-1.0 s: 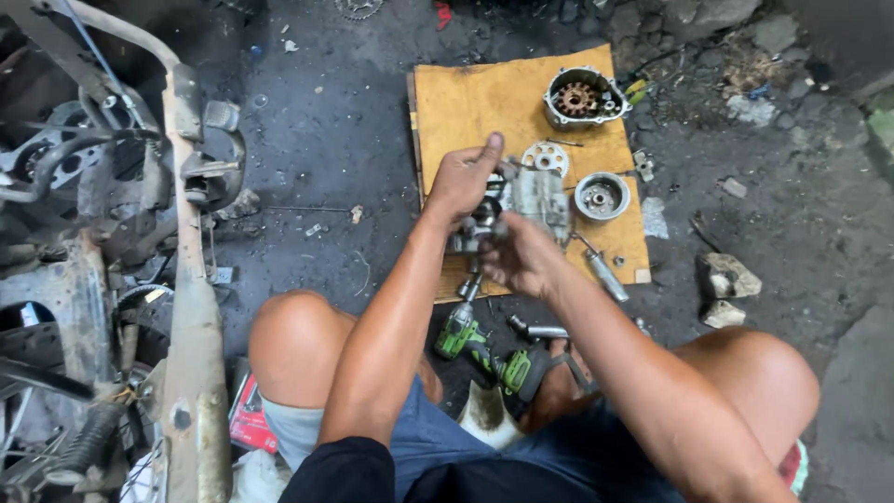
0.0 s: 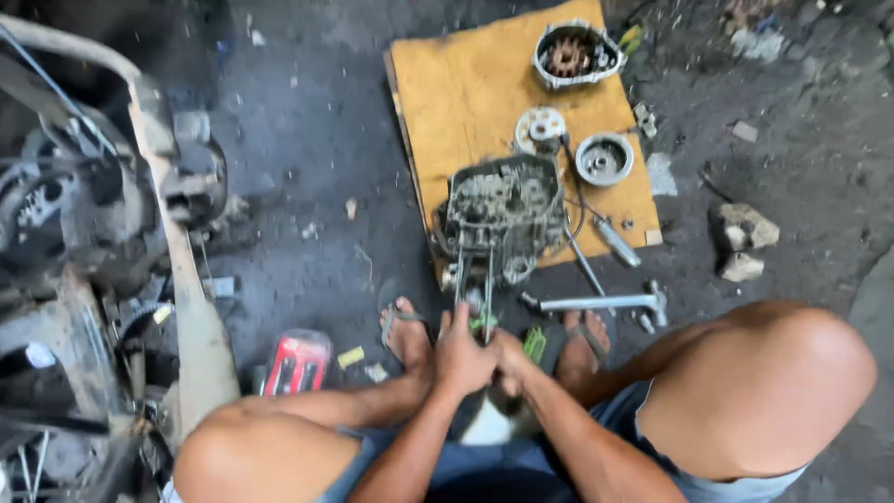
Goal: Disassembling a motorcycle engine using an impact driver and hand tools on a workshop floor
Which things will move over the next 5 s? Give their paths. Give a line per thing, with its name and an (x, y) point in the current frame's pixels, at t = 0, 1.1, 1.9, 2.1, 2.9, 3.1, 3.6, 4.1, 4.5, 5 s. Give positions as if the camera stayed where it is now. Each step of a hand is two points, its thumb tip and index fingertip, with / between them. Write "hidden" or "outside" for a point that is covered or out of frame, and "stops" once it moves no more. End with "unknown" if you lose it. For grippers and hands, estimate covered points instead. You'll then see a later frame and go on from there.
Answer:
engine crankcase with long studs: (503, 214) (494, 190) (506, 223) (513, 219) (505, 235) (507, 234) (510, 231) (512, 230) (509, 205) (503, 188)
green cordless impact driver: (489, 327) (484, 329) (675, 220) (671, 170) (511, 148) (511, 150) (505, 139) (522, 117) (557, 73) (578, 81)
left hand: (497, 342)/(476, 315) (472, 287)/(461, 262) (492, 362)/(476, 327) (481, 301)/(461, 277) (493, 214)/(489, 208) (497, 215)/(491, 209) (499, 212)/(490, 209) (500, 207)/(490, 203) (514, 175)/(516, 154) (504, 145)/(515, 126)
right hand: (487, 333)/(480, 337) (497, 358)/(507, 316) (623, 269)/(631, 227) (627, 216)/(627, 172) (525, 196)/(530, 186) (528, 193)/(525, 182) (513, 190)/(514, 187) (530, 183)/(530, 177) (576, 160)/(569, 151) (608, 134)/(583, 132)

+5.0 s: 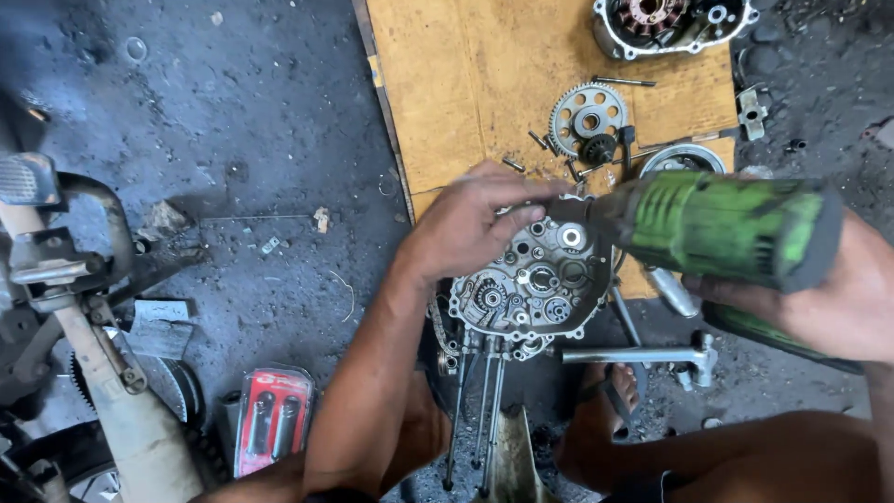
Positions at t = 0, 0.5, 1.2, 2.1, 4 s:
engine crankcase with long studs: (531, 274) (527, 277) (511, 293) (513, 286) (534, 278)
green cordless impact driver: (719, 228) (730, 214) (475, 242) (470, 253) hidden
left hand: (539, 225)/(561, 193) (522, 211)/(537, 184) (459, 270)/(461, 254) (459, 273)/(460, 249) (448, 306)/(442, 291)
right hand: (724, 250)/(673, 215) (683, 265)/(666, 193) (503, 284)/(509, 245) (491, 284)/(506, 263) unknown

